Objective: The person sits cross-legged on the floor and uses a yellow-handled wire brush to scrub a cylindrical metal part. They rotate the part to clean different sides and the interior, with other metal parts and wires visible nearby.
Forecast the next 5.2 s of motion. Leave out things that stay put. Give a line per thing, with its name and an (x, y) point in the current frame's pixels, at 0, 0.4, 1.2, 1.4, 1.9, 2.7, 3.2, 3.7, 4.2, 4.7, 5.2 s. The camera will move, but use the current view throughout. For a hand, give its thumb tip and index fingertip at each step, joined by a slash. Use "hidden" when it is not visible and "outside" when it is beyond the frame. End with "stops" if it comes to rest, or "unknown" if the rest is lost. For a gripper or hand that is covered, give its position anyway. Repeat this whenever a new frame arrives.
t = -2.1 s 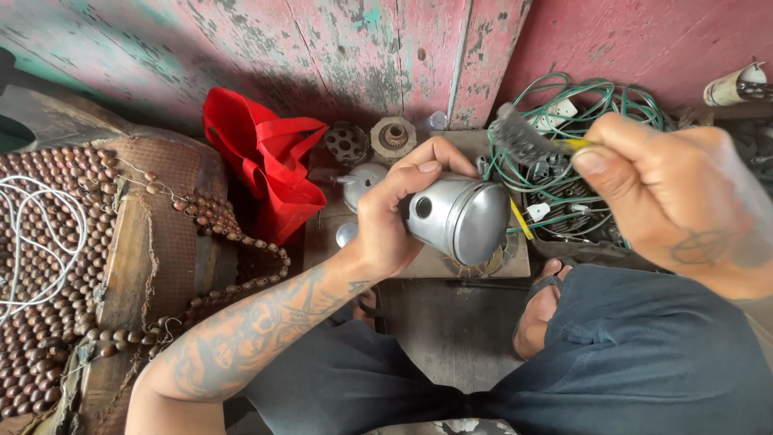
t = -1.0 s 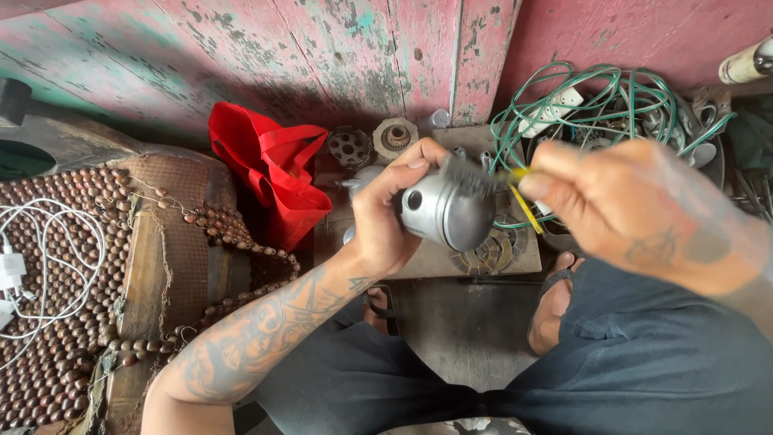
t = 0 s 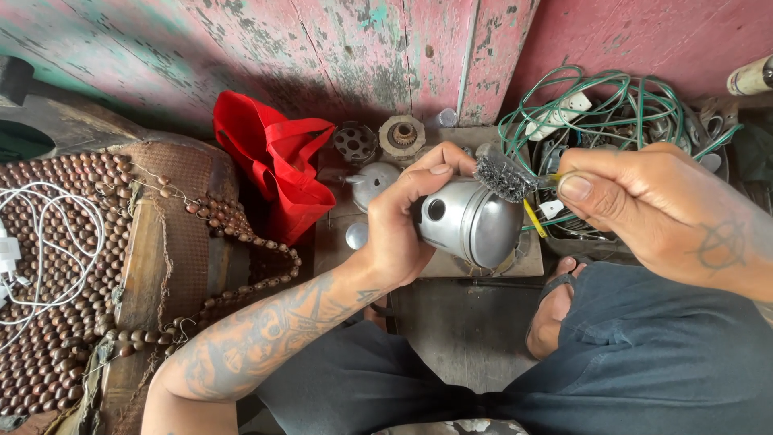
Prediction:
silver metal piston: (470, 222) (471, 224) (469, 223) (469, 220) (467, 215) (465, 220) (465, 217) (475, 241) (465, 226) (465, 218) (468, 238)
yellow-handled wire brush: (541, 181) (538, 182) (525, 193) (530, 187) (530, 176) (520, 193) (517, 185) (598, 71) (580, 138) (558, 183) (582, 172)
left hand: (443, 173)/(471, 179) (444, 175)/(468, 178) (445, 174)/(464, 181) (445, 173)/(465, 178) (444, 172)/(463, 177) (441, 172)/(460, 180) (439, 172)/(457, 184) (451, 192)/(484, 199) (439, 180)/(474, 186) (439, 174)/(470, 184) (438, 186)/(476, 195)
right hand: (559, 180)/(609, 222) (556, 185)/(603, 220) (551, 193)/(602, 218) (555, 188)/(600, 211) (555, 189)/(594, 208) (549, 195)/(580, 201) (548, 191)/(575, 194) (616, 80)/(645, 120) (604, 135)/(604, 130) (578, 187)/(565, 173) (600, 166)/(596, 159)

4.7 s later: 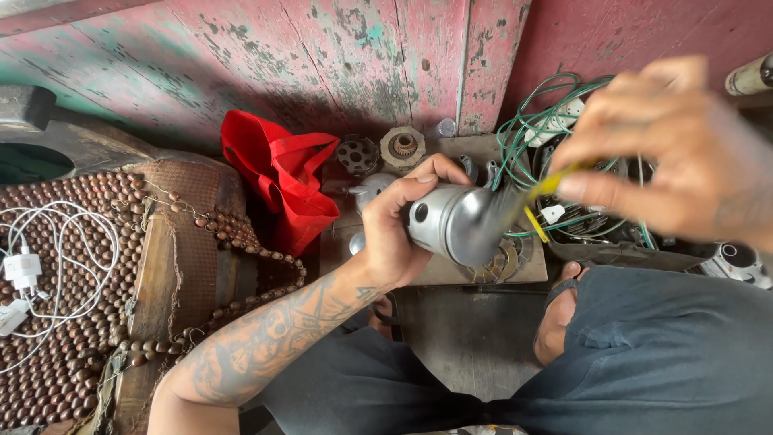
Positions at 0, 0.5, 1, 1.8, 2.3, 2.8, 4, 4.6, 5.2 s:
silver metal piston: (455, 222) (457, 241) (447, 212) (444, 213) (460, 216) (457, 221) (462, 227) stops
yellow-handled wire brush: (543, 186) (566, 175) (538, 183) (538, 202) (539, 188) (536, 182) (515, 232) (532, 180) (528, 208)
right hand: (562, 189)/(550, 176) (582, 169)/(579, 162) (550, 195)/(549, 179) (550, 207)/(554, 192) (549, 197)/(553, 185) (548, 192)/(553, 182) (533, 215)/(541, 198) (547, 181)/(554, 170) (543, 203)/(545, 187)

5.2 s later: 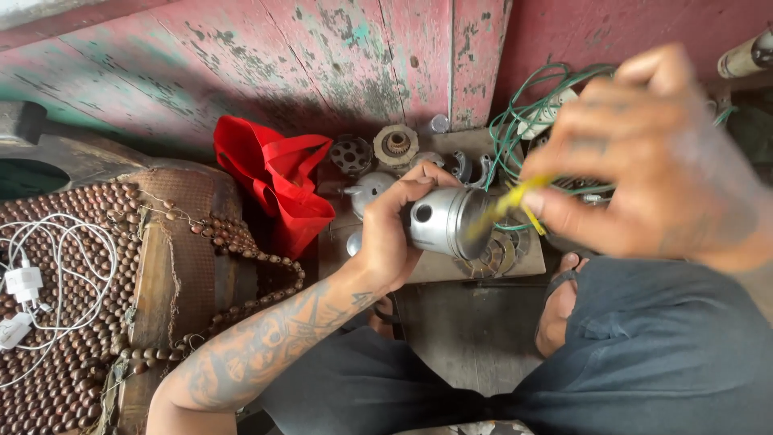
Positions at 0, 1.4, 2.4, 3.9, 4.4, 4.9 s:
silver metal piston: (451, 222) (436, 224) (434, 213) (445, 219) (436, 211) (427, 210)
yellow-handled wire brush: (510, 201) (519, 187) (517, 182) (507, 178) (510, 175) (515, 182)
left hand: (426, 183)/(450, 191) (424, 176)/(456, 199) (416, 170)/(444, 182) (421, 178)/(451, 189) (414, 173)/(444, 181) (406, 171)/(436, 178)

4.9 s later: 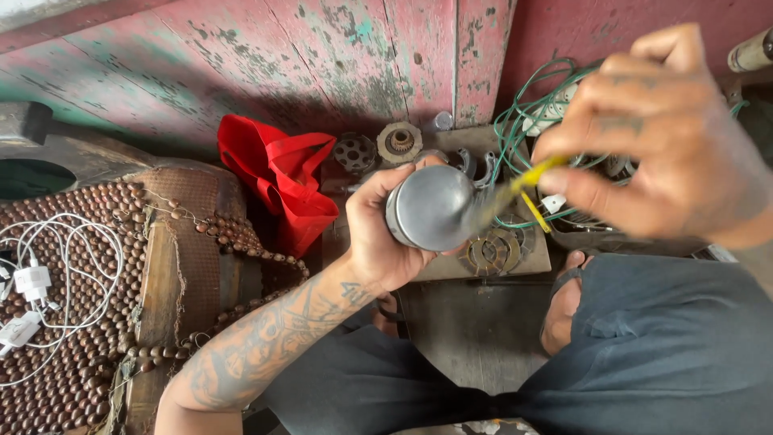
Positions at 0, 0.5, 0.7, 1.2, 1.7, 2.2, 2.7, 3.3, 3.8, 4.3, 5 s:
silver metal piston: (431, 209) (445, 240) (450, 240) (449, 220) (453, 216) (460, 239) (461, 248) (463, 208) (484, 210) (480, 205) (481, 212)
yellow-handled wire brush: (521, 181) (522, 176) (525, 173) (508, 181) (507, 195) (532, 186) (524, 212) (583, 93) (580, 89) (565, 122) (562, 185)
left hand: (409, 170)/(440, 177) (419, 191)/(459, 206) (426, 193)/(463, 207) (425, 182)/(455, 194) (428, 183)/(454, 192) (449, 196)/(463, 201) (455, 204)/(466, 210) (441, 180)/(447, 178) (462, 205)/(486, 166) (487, 237)/(482, 158) (499, 245)/(493, 167)
right hand: (530, 192)/(531, 174) (538, 180)/(535, 178) (535, 180)/(534, 170) (519, 186)/(521, 175) (519, 197)/(526, 177) (532, 191)/(542, 177) (523, 218)/(533, 199) (602, 87)/(599, 80) (601, 80)/(600, 75) (580, 130)/(579, 115) (578, 167)/(581, 148)

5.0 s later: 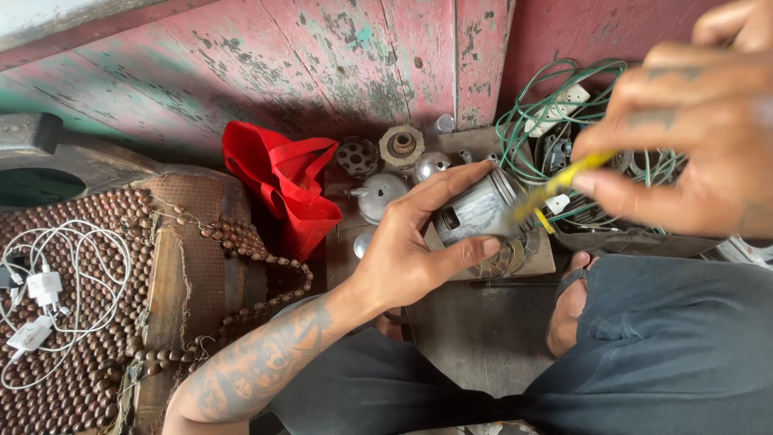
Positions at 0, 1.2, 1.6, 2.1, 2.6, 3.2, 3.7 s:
silver metal piston: (478, 210) (486, 234) (494, 239) (497, 243) (489, 236) (478, 221) (458, 191)
yellow-handled wire brush: (559, 182) (522, 223) (530, 179) (527, 200) (547, 198) (549, 177) (514, 180)
left hand: (496, 243)/(489, 166) (499, 270)/(462, 195) (502, 279)/(468, 207) (508, 283)/(471, 211) (500, 270)/(470, 206) (487, 244)/(462, 187) (439, 178)/(458, 150)
right hand: (574, 163)/(578, 145) (536, 203)/(543, 187) (534, 183)/(542, 166) (535, 199)/(540, 182) (548, 195)/(558, 175) (562, 160)/(574, 143) (512, 181)/(537, 150)

